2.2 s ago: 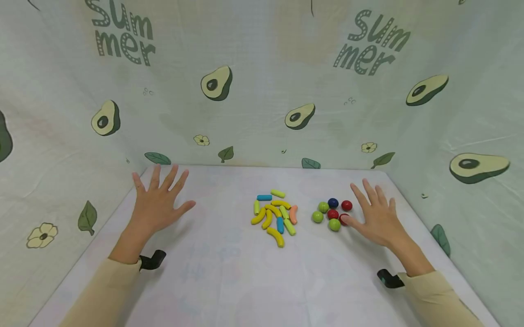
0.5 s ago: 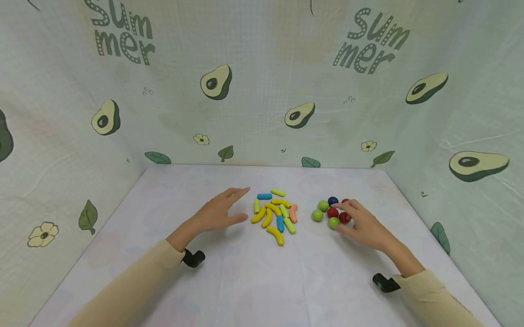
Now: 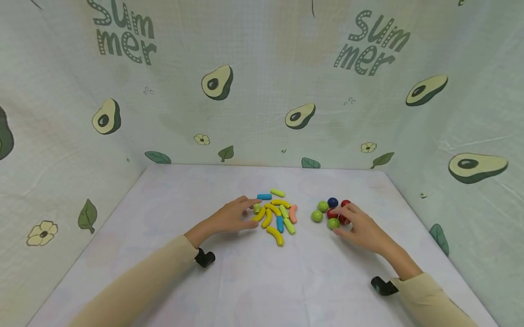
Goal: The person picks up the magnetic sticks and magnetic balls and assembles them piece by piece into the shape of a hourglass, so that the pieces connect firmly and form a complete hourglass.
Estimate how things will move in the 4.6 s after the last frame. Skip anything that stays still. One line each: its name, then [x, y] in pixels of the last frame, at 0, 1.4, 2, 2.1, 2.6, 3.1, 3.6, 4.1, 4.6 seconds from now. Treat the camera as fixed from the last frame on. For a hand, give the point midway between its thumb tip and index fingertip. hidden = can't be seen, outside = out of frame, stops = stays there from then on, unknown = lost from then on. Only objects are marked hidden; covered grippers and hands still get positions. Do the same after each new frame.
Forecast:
yellow curved magnetic stick: [260, 216] [258, 214] [256, 215] [255, 214] [254, 213] [254, 213] [252, 214] [247, 214] [241, 216]
left hand: [261, 215] [260, 217] [259, 218] [259, 218] [257, 216] [257, 217] [255, 217] [249, 217] [242, 220]

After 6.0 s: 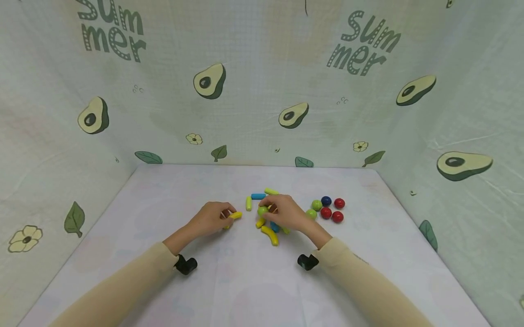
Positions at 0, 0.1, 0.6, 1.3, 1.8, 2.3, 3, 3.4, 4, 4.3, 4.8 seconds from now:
yellow curved magnetic stick: [232, 217] [233, 217] [233, 217] [233, 219] [231, 223] [231, 225] stops
yellow curved magnetic stick: [271, 234] [271, 234] [271, 234] [271, 234] [271, 234] [271, 234] [271, 234] [271, 234] [267, 225] [264, 214] [256, 208]
green magnetic ball: [263, 212] [259, 212] [250, 215] [247, 214] [243, 214] stops
right hand: [261, 214] [257, 215] [247, 218] [245, 216] [242, 214] [242, 214] [266, 234] [267, 238] [266, 228] [261, 217] [255, 210]

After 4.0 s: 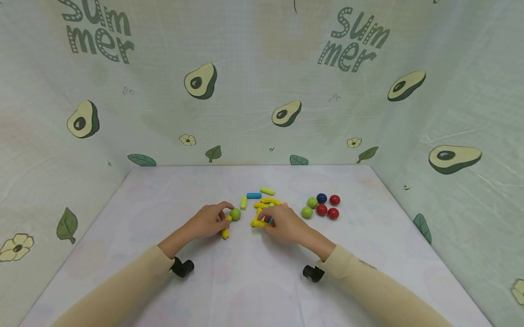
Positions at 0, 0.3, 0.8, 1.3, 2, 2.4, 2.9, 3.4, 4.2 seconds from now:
yellow curved magnetic stick: [225, 228] [225, 228] [225, 228] [224, 228] [222, 233] [219, 237] [223, 239] stops
yellow curved magnetic stick: [262, 224] [259, 214] [251, 208] [247, 209] [242, 210] [238, 213] stops
green magnetic ball: [235, 214] [235, 214] [234, 214] [234, 215] [228, 216] [225, 219] [224, 223] stops
right hand: [261, 227] [257, 216] [250, 209] [247, 210] [242, 211] [240, 214] [239, 215] [239, 217] [281, 208]

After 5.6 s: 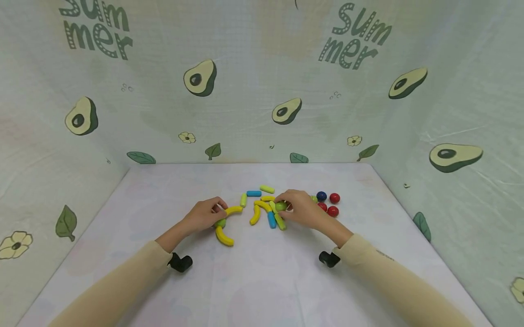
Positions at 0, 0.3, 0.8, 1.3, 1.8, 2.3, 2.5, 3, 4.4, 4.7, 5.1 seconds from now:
yellow curved magnetic stick: [222, 238] [221, 239] [219, 239] [221, 240] [227, 243] stops
yellow curved magnetic stick: [232, 210] [231, 210] [229, 211] [231, 211] [230, 213] [226, 215] stops
green magnetic ball: [220, 222] [220, 222] [218, 223] [219, 224] [220, 228] [220, 232] stops
green magnetic ball: [281, 206] [255, 208] [245, 211] [245, 211] [244, 211] [240, 212] [240, 211] stops
right hand: [277, 211] [252, 211] [242, 215] [242, 215] [242, 214] [239, 214] [238, 214] [250, 210] [252, 217] [250, 215] [247, 212]

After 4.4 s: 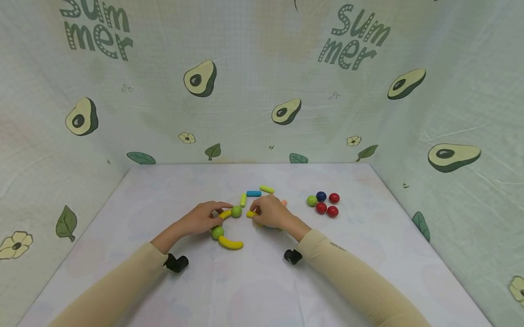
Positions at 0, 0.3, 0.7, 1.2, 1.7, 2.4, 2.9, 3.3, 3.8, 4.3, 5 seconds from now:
yellow curved magnetic stick: [229, 244] [230, 244] [229, 244] [228, 245] [236, 246] [240, 251] stops
yellow curved magnetic stick: [224, 216] [224, 216] [224, 216] [222, 217] [221, 220] [216, 234] [218, 238] stops
yellow curved magnetic stick: [255, 213] [253, 212] [250, 210] [249, 212] [247, 210] [239, 211] stops
green magnetic ball: [218, 233] [217, 232] [217, 232] [216, 234] [220, 237] [222, 248] [226, 251] stops
green magnetic ball: [237, 212] [236, 211] [236, 211] [235, 213] [233, 212] [225, 218] [226, 223] stops
right hand: [251, 217] [250, 215] [247, 212] [248, 214] [249, 212] [243, 213] [242, 213] [242, 214] [261, 209] [306, 198] [307, 203]

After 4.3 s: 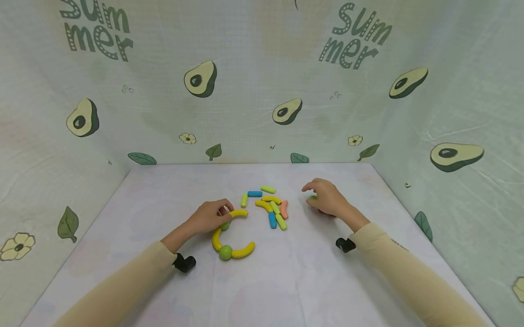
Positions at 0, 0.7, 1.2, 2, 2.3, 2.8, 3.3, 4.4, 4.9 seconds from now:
yellow curved magnetic stick: [244, 252] [244, 252] [245, 251] [250, 247] [250, 247] [252, 247] stops
green magnetic ball: [312, 200] [310, 200] [283, 204] [253, 214] stops
right hand: [307, 198] [308, 203] [280, 206] [250, 217] [249, 216] [256, 217] [258, 240] [257, 245] [254, 237]

